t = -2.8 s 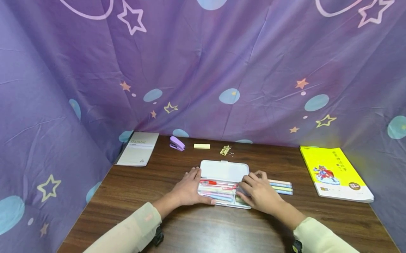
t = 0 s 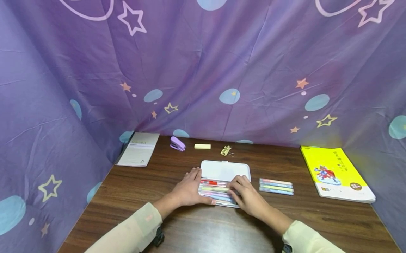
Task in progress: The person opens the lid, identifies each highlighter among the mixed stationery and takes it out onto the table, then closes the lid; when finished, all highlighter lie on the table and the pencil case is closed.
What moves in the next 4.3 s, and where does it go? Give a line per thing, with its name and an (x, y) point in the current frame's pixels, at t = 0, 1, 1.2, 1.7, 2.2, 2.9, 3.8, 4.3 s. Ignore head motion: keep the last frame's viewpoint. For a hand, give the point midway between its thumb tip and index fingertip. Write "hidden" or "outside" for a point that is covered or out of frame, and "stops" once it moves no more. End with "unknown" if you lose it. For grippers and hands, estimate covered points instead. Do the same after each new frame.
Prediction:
pale yellow highlighter: (217, 189) (217, 189) (217, 189) (219, 185) (227, 182) (244, 182) (272, 191) (276, 192)
right hand: (232, 188) (217, 187) (218, 187) (223, 183) (231, 181) (253, 182) (275, 190) (279, 191)

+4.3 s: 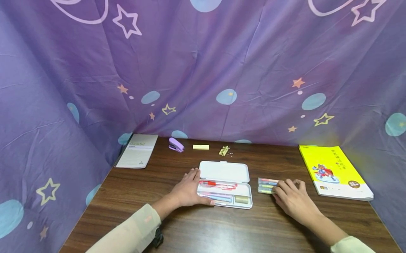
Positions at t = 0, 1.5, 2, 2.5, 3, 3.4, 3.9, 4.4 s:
right hand: (278, 190) (269, 189) (244, 190) (232, 197) (232, 197) (232, 198) (234, 198) (231, 196)

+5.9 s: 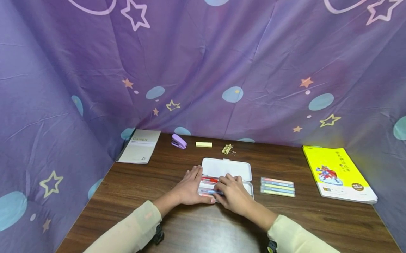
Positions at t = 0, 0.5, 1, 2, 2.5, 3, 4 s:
blue highlighter: (217, 192) (219, 191) (231, 189) (265, 189) (274, 193) (276, 196) (276, 196)
right hand: (220, 191) (223, 188) (236, 186) (268, 187) (279, 192) stops

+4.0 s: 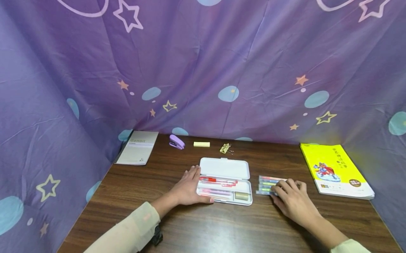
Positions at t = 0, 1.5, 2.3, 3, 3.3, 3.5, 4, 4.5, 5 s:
pink-purple highlighter: (216, 191) (216, 191) (216, 191) (216, 191) (215, 190) (216, 191) (216, 190) (216, 188) (226, 181)
right hand: (275, 190) (231, 194) (231, 195) (230, 193) (230, 191) (227, 191) (216, 190) (218, 187) (231, 181)

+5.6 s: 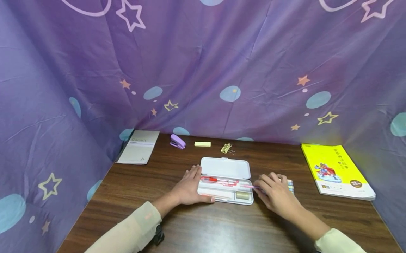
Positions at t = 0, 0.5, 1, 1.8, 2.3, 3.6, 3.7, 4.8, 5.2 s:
pink-purple highlighter: (256, 187) (275, 197) (275, 198) (276, 198) hidden (276, 199) stops
right hand: (260, 187) (277, 196) (276, 196) (275, 195) (256, 189) (230, 196) (230, 196) (230, 193) (229, 191)

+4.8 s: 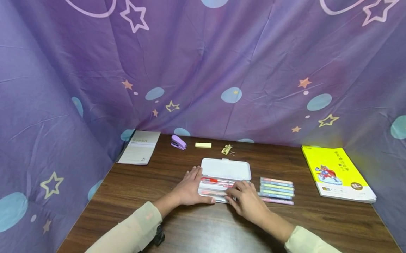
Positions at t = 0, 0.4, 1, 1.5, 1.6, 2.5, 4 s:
peach highlighter: (216, 194) (217, 193) (217, 192) (221, 188) (225, 187) (267, 196) (275, 204)
right hand: (231, 194) (230, 192) (219, 191) (227, 187) (229, 187) (273, 196) (277, 201)

